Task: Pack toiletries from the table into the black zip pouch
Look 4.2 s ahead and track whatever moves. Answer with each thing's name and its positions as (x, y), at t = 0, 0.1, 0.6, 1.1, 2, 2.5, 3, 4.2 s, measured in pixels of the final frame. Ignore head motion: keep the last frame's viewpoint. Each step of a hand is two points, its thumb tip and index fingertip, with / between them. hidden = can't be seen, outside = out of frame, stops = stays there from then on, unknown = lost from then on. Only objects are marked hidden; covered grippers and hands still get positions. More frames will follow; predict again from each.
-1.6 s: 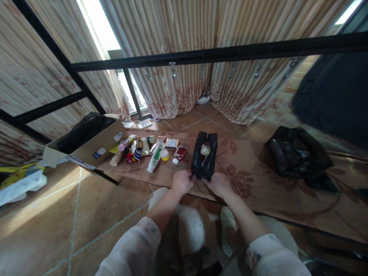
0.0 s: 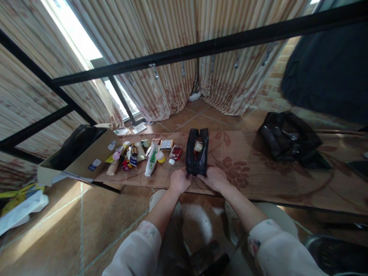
right hand: (199, 175)/(205, 174) (199, 175)/(206, 175) (199, 175)/(205, 175) (199, 175)/(206, 176) (197, 167)/(203, 172) (198, 174)/(206, 177) (201, 174)/(207, 177) (203, 177)/(206, 178)

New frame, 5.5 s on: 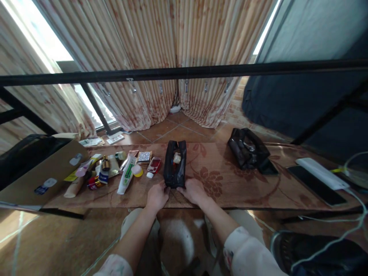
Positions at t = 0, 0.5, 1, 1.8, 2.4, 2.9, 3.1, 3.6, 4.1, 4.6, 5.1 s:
left hand: (168, 189)/(170, 187) (167, 189)/(170, 189) (168, 190)/(170, 189) (175, 190)/(167, 182) (176, 191)/(168, 183) (177, 190)/(168, 181) (177, 191)/(168, 180) (177, 192)/(168, 180) (178, 192)/(168, 180) (178, 191)/(168, 180) (178, 190)/(174, 182)
right hand: (179, 188)/(185, 187) (177, 187)/(186, 189) (177, 179)/(185, 185) (178, 179)/(187, 185) (178, 179)/(186, 185) (178, 179)/(186, 186) (178, 180)/(186, 186) (178, 180)/(186, 186) (178, 180)/(186, 186) (179, 179)/(188, 186) (185, 174)/(191, 179)

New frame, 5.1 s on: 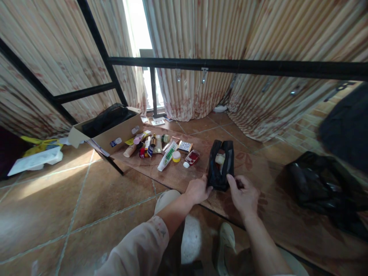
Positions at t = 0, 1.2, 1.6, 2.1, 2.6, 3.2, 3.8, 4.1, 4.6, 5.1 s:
right hand: (229, 177)/(232, 184) (240, 172)/(236, 169) (233, 173)/(233, 169) (233, 172)/(231, 170) stops

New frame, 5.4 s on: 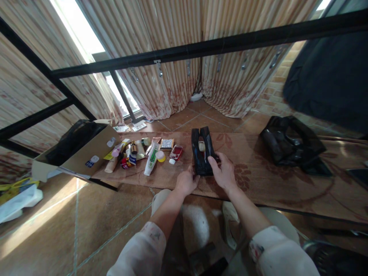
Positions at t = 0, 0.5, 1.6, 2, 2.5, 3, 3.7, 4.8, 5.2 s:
black mesh zip pouch, filled: (202, 151) (203, 151) (203, 151) (202, 151) (202, 151) (202, 151) (202, 151) (209, 154) (209, 154)
left hand: (198, 177)/(195, 169) (198, 177)/(195, 168) (197, 176)/(196, 169) (197, 176)/(195, 169) (198, 176)/(195, 169) (197, 176)/(195, 170) (196, 176)/(197, 180) (223, 182)/(225, 184) (197, 168)/(195, 162)
right hand: (210, 157)/(210, 155) (210, 157)/(210, 155) (210, 157)/(210, 154) (210, 157)/(210, 154) (211, 157)/(210, 155) (211, 157)/(210, 155) (210, 157)/(210, 156) (232, 169)/(229, 165) (236, 171)/(231, 162)

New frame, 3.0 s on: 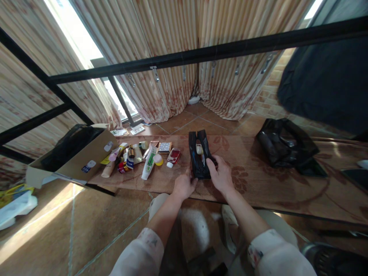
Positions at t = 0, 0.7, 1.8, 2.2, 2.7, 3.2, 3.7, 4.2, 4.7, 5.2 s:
black mesh zip pouch, filled: (200, 154) (199, 155) (206, 157) (205, 157) (203, 158) (233, 145) (249, 142) (251, 141) stops
left hand: (195, 180)/(193, 174) (194, 180)/(194, 183) (221, 185)/(222, 187) (194, 172)/(193, 166) (199, 164)/(194, 153) (235, 162)/(233, 145) (249, 162)/(246, 142) (248, 158)/(248, 142) (228, 166)/(229, 155) (162, 175)/(163, 167)
right hand: (208, 160)/(207, 158) (207, 160)/(207, 159) (229, 172)/(226, 168) (233, 174)/(228, 165) (230, 172)/(223, 164) (253, 166)/(253, 158) (265, 164)/(269, 163) (252, 162)/(250, 161) (247, 168)/(240, 168) (238, 173)/(233, 173)

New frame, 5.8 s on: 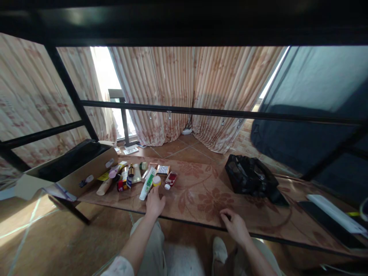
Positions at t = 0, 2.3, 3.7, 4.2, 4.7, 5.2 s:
black mesh zip pouch, empty: (74, 157) (74, 157) (84, 154) (86, 152) (90, 149) (190, 203)
left hand: (162, 196)/(159, 186) (125, 233)/(123, 225) (75, 163)/(72, 163) unknown
right hand: (223, 214)/(219, 215) (211, 214)/(210, 215) unknown

